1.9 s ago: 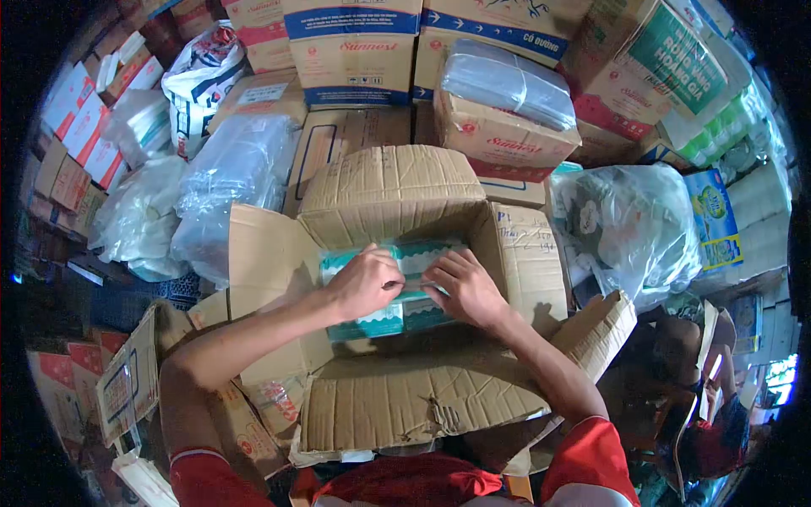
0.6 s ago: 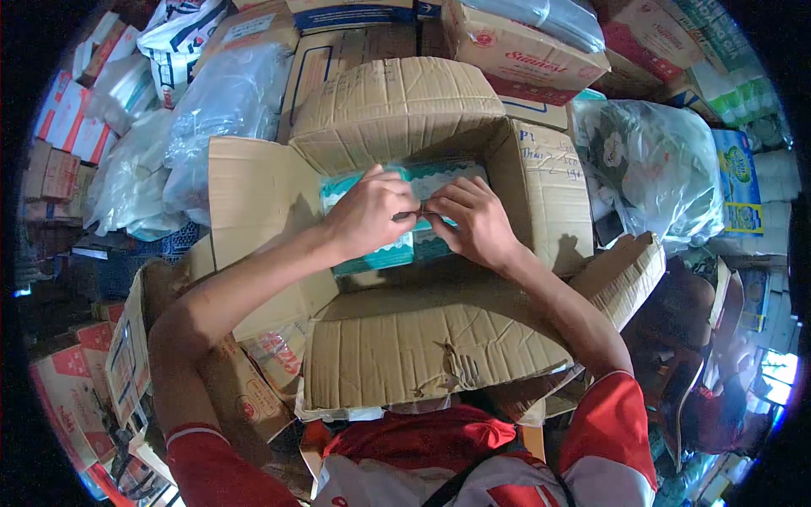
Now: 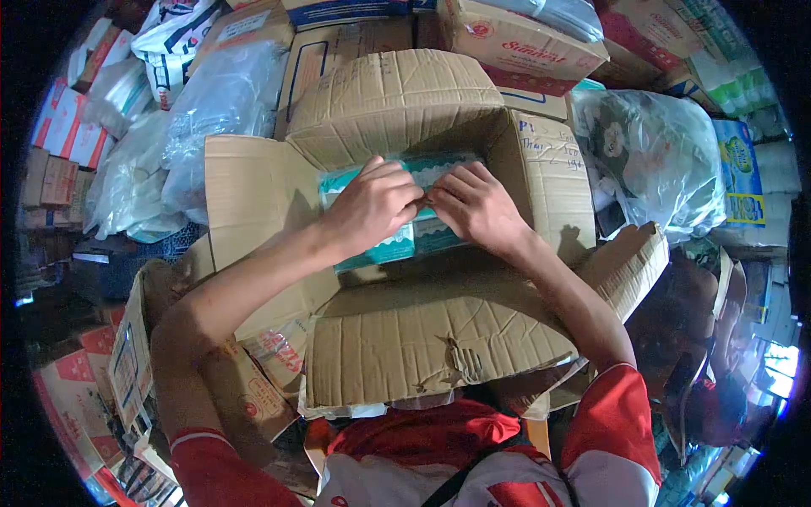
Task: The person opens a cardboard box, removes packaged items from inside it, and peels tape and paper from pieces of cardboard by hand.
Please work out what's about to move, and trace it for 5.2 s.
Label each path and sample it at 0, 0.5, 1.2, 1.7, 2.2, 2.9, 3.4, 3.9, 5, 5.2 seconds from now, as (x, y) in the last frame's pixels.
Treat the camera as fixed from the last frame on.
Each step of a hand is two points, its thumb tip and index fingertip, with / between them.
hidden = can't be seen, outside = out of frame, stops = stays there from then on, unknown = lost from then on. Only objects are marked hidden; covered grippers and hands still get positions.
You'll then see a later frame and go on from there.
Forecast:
right hand: (438, 210)/(438, 199) (437, 211)/(438, 200) (436, 209)/(438, 199) (435, 211)/(435, 200) (433, 216)/(433, 202) (442, 208)/(444, 199) (450, 210)/(453, 197) (445, 212)/(448, 198) (450, 215)/(448, 204) (467, 206)/(470, 194)

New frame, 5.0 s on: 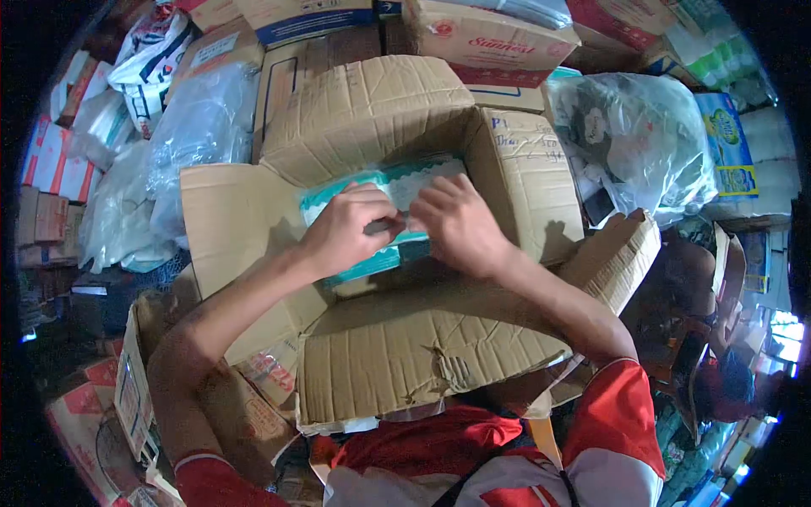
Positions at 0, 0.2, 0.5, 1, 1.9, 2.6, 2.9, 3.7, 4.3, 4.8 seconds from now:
left hand: (397, 232)/(393, 222) (390, 217)/(384, 211) (391, 219)/(385, 210) (391, 214)/(388, 206) (391, 218)/(386, 208) (392, 219)/(390, 210) (392, 219)/(389, 211) (392, 224)/(391, 212) (394, 233)/(391, 221) (396, 237)/(393, 224)
right hand: (424, 224)/(420, 214) (440, 212)/(443, 200) (437, 214)/(440, 200) (440, 209)/(443, 196) (439, 212)/(442, 196) (438, 216)/(441, 206) (433, 218)/(434, 201) (433, 221)/(431, 207) (421, 232)/(419, 218) (415, 236)/(414, 223)

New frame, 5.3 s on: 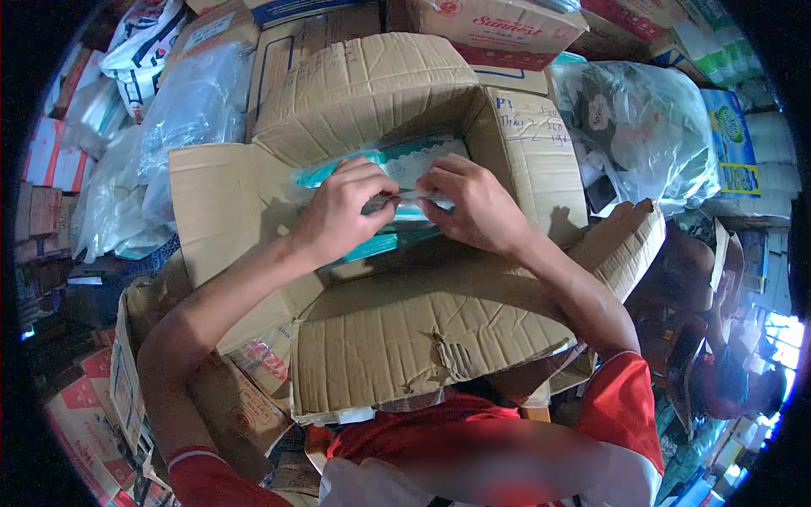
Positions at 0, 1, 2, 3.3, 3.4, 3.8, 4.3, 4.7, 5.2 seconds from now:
teal and white packet in clear zip bag: (405, 208) (396, 193) (402, 193) (402, 191) (403, 193) (406, 204) (402, 196) (402, 195) (393, 195)
left hand: (388, 206)/(391, 193) (387, 188)/(381, 184) (389, 192)/(381, 186) (386, 196)/(379, 183) (385, 197)/(379, 184) (388, 201)/(382, 189) (382, 186)/(379, 179) (380, 188)/(375, 183) (374, 187)/(369, 178)
right hand: (428, 204)/(428, 189) (504, 113)/(518, 98) (542, 141)/(566, 141) (541, 122)/(572, 96) (504, 118)/(527, 88) (435, 200)/(434, 183) (442, 182)/(443, 170) stops

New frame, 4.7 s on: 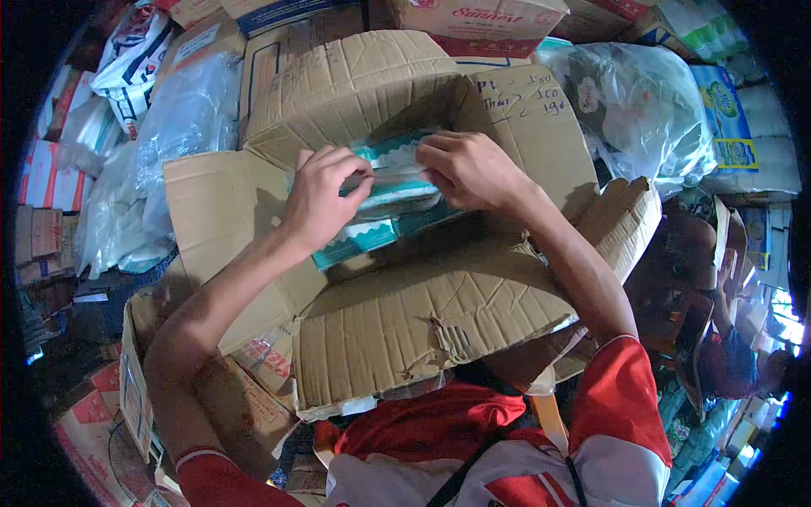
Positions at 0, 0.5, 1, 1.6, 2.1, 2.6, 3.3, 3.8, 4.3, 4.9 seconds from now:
teal and white packet in clear zip bag: (390, 186) (381, 186) (379, 185) (382, 190) (355, 202) (372, 179) (364, 168) (383, 179) (393, 186) (403, 193)
left hand: (368, 181)/(363, 176) (363, 180)/(356, 172) (357, 175)/(352, 163) (362, 184)/(360, 175) (344, 167)/(351, 167) (341, 163)/(351, 150) (339, 158)/(345, 148) (354, 185)/(365, 178) (364, 201)/(371, 195) (367, 204)/(381, 192)
right hand: (429, 174)/(431, 164) (425, 173)/(433, 161) (428, 164)/(428, 151) (424, 153)/(427, 140) (397, 189)/(402, 184) (405, 186)/(399, 179) (391, 210)/(391, 193) (423, 184)/(417, 173) (420, 189)/(421, 176) (426, 171)/(419, 164)

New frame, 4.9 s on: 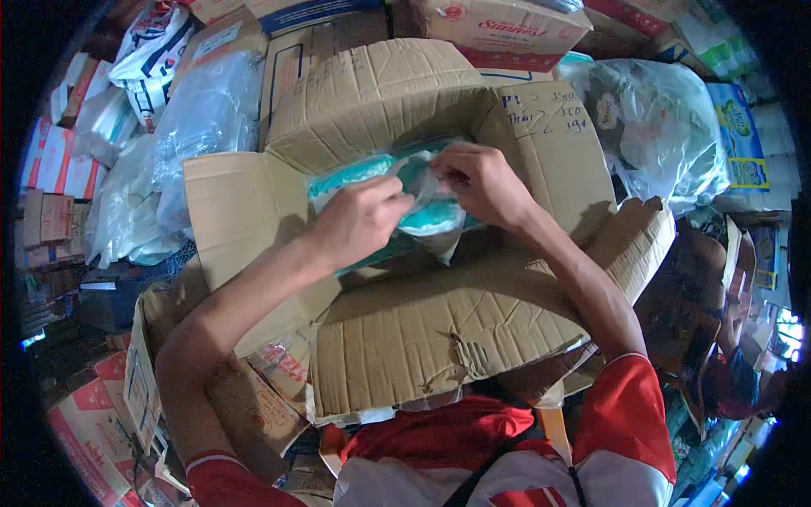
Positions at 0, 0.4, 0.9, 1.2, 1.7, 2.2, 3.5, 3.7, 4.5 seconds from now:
teal and white packet in clear zip bag: (428, 207) (429, 186) (418, 224) (409, 230) (404, 220) (427, 224) (642, 358) (639, 357) (609, 349)
left hand: (393, 215)/(407, 204) (402, 201)/(408, 182) (419, 219)/(420, 172) (412, 212)/(415, 185) (396, 193)/(392, 187) (416, 219)/(411, 187) (660, 384)/(725, 259) (669, 268)/(626, 206) (307, 432)/(341, 404)
right hand: (452, 185)/(445, 178) (458, 169)/(456, 164) (438, 186)/(441, 176) (430, 190)/(437, 171) (424, 188)/(429, 170) (426, 191)/(431, 186) (665, 375)/(677, 305) (659, 384)/(678, 327) (623, 340)/(628, 335)

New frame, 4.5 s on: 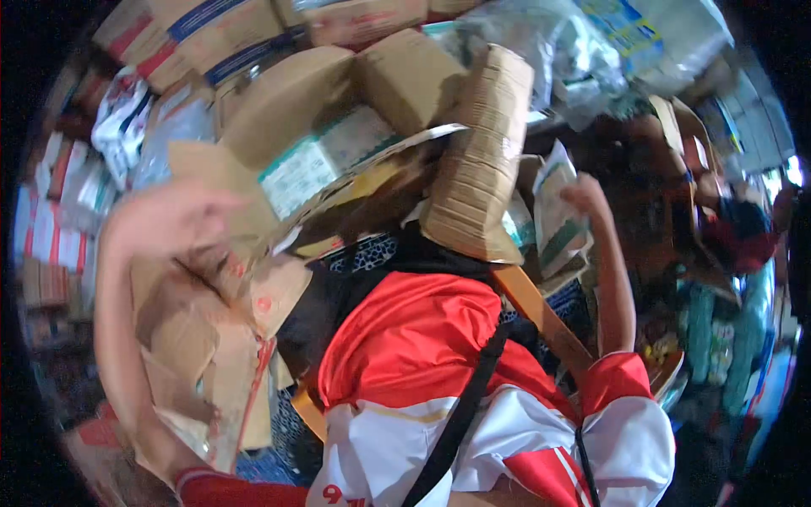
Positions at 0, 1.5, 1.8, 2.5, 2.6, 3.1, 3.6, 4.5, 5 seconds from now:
teal and white packet in clear zip bag: hidden (301, 182) (293, 169) (306, 87) (312, 68) (400, 23) (623, 149) hidden hidden
teal and white packet in clear zip bag: hidden hidden hidden (299, 184) (299, 184) (299, 184) (299, 184) (304, 192) (337, 160)
left hand: (218, 226)/(245, 200) (294, 169)/(285, 164) (295, 160)/(285, 153) (263, 122)/(262, 117) (243, 147)/(241, 143) (249, 163)/(255, 156) (247, 160)/(255, 155) (328, 145)/(318, 146) (327, 136)/(324, 149)
right hand: (562, 193)/(570, 193) (349, 135)/(348, 140) (357, 125)/(353, 120) (339, 91)/(343, 87) (345, 77)/(350, 73) (473, 1)/outside (657, 135)/(650, 133) (333, 50)/(334, 47) (345, 69)/(353, 74)

